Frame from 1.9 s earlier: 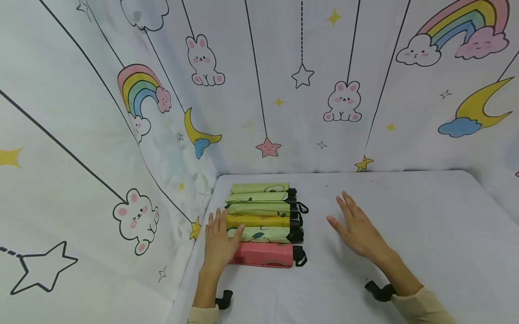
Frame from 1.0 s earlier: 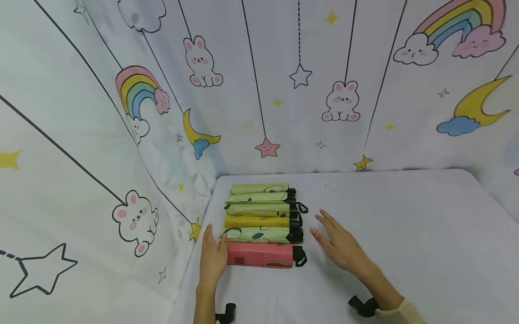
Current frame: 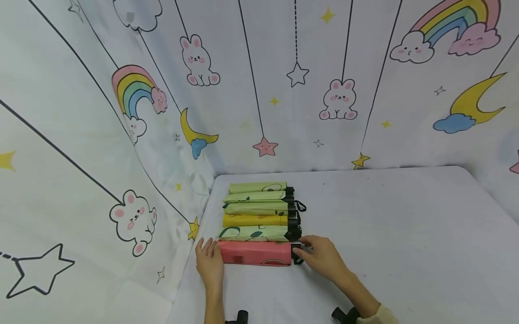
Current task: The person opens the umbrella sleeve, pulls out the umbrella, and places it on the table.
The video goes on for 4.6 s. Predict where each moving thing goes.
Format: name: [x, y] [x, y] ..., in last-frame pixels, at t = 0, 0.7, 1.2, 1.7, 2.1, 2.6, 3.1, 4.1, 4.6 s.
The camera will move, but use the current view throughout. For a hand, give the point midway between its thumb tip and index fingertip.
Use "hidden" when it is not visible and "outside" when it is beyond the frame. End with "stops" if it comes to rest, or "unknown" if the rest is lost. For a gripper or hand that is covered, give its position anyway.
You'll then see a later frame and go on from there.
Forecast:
right hand: [298, 247] [297, 252] [298, 253] [297, 251] [296, 250] [299, 251] [306, 249] [320, 250] [328, 251]

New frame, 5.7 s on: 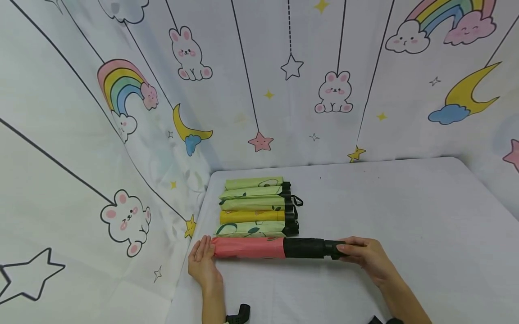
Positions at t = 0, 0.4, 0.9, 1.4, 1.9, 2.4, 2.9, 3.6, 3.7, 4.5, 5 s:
red and black folded umbrella: [311, 248] [313, 249] [316, 248] [321, 248] [328, 250] [336, 252] [344, 258] [348, 267] stops
right hand: [341, 249] [344, 249] [349, 249] [359, 249] [371, 252] [381, 253] [393, 259] [398, 265] unknown

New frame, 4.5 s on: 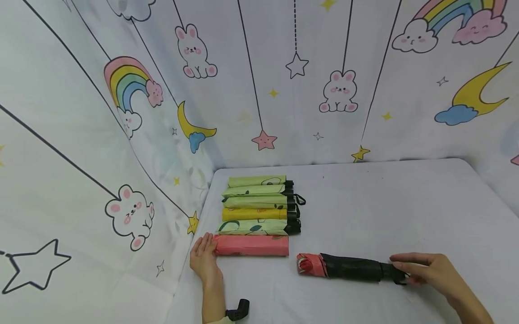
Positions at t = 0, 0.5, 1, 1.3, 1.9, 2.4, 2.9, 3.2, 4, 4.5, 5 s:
left hand: [207, 239] [205, 236] [205, 232] [206, 229] [209, 228] stops
right hand: [398, 261] [385, 245] [358, 229] [340, 223] [320, 217] [307, 216] [299, 222] [298, 227] [299, 229] [294, 227] [290, 224]

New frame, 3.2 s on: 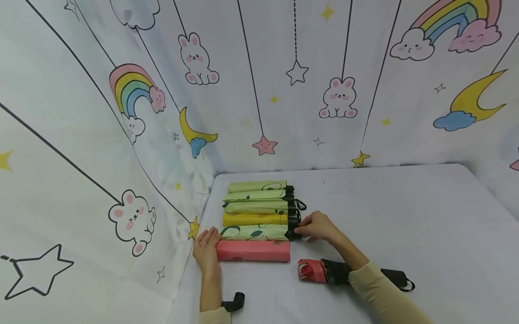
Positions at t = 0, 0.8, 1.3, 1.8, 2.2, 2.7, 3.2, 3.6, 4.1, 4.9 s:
green and black folded umbrella: [294, 233] [293, 233] [291, 232] [288, 232] [288, 233] [290, 232] [294, 232] [295, 233] [299, 233] [304, 236]
right hand: [299, 231] [300, 234] [295, 231] [291, 229] [291, 228] [296, 227] [303, 227] [309, 227] [316, 228] [326, 231]

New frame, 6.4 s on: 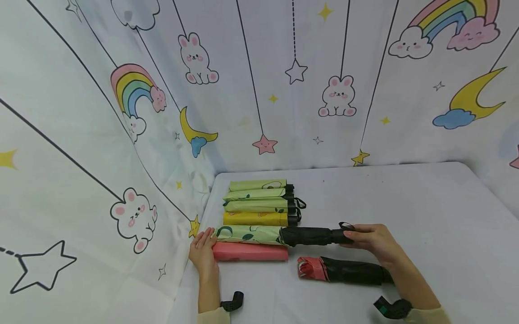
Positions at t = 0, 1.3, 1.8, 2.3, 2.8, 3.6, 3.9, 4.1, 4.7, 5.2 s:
green and black folded umbrella: [314, 236] [336, 242] [347, 245] [348, 249] [348, 250] [336, 251] stops
left hand: [208, 234] [209, 235] [209, 234] [209, 234] [207, 233] [204, 226] [205, 221] [207, 218] [214, 213] [216, 211]
right hand: [346, 234] [380, 242] [392, 247] [394, 249] [392, 249] [364, 227] [350, 220] [341, 217] [317, 213] [308, 214]

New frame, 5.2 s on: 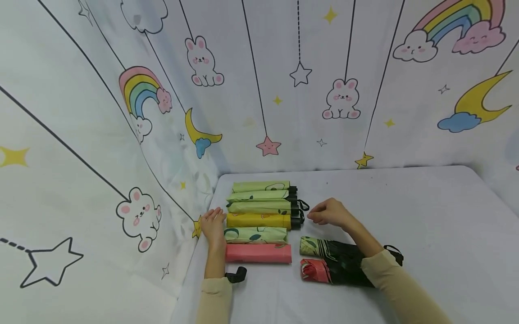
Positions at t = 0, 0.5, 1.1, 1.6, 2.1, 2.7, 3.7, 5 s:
right hand: [311, 216] [305, 220] [301, 222] [302, 224] [300, 223] [294, 219] [300, 218] [310, 219]

